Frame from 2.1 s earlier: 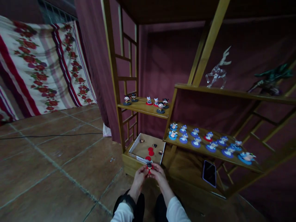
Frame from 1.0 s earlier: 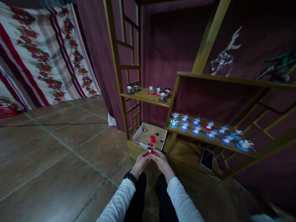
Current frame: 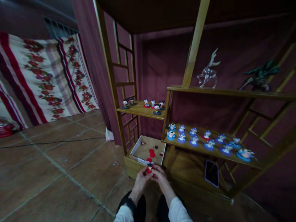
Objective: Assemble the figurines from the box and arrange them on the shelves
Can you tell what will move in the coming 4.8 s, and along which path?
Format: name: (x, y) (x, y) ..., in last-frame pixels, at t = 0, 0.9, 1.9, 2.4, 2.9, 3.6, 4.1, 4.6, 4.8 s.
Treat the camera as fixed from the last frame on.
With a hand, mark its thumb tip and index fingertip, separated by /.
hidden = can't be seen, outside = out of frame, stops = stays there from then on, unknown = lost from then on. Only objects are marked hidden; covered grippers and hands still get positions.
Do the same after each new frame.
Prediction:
black-haired figurine on red base: (150, 168) (143, 168) hidden hidden hidden hidden (146, 107) stops
left hand: (154, 173)/(153, 168) (149, 172)/(146, 169) unknown

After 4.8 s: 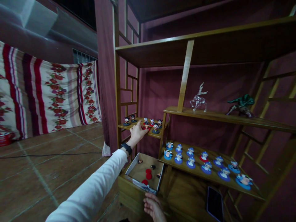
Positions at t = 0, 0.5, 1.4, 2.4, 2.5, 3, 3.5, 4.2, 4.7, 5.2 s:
small black-haired figurine: (140, 161) (140, 161) (140, 161) (140, 161) (140, 161) (140, 161) (144, 163) (153, 168) (154, 167) (155, 165)
right hand: (147, 198)/(147, 196) (148, 198)/(147, 196) (147, 197)/(147, 195) (149, 170)/(148, 168) (148, 170)/(148, 168) (142, 163)/(140, 162) (140, 164)/(140, 163) (152, 168)/(154, 167) (152, 166)/(155, 166) (153, 165)/(155, 164)

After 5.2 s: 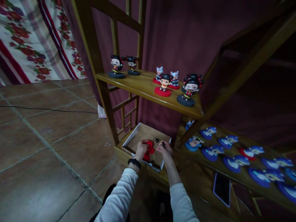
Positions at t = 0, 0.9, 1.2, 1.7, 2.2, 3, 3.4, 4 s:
small black-haired figurine: (160, 144) (154, 143) (154, 144) (154, 143) (154, 143) (154, 144) (158, 146) (158, 147)
round red base: (148, 144) (148, 144) (149, 144) (150, 143) (150, 142) (151, 142) (157, 142) (156, 142)
left hand: (150, 145)/(149, 142) (149, 146)/(148, 143) (150, 146)/(149, 144) (151, 145)/(150, 143) (151, 145)/(150, 143) (152, 146)/(152, 143) (153, 150)/(156, 147) (153, 151)/(155, 148)
right hand: (159, 144)/(161, 143) (154, 144)/(155, 141) (153, 145)/(155, 141) (154, 145)/(155, 141) (153, 145)/(154, 141) (154, 145)/(155, 142) stops

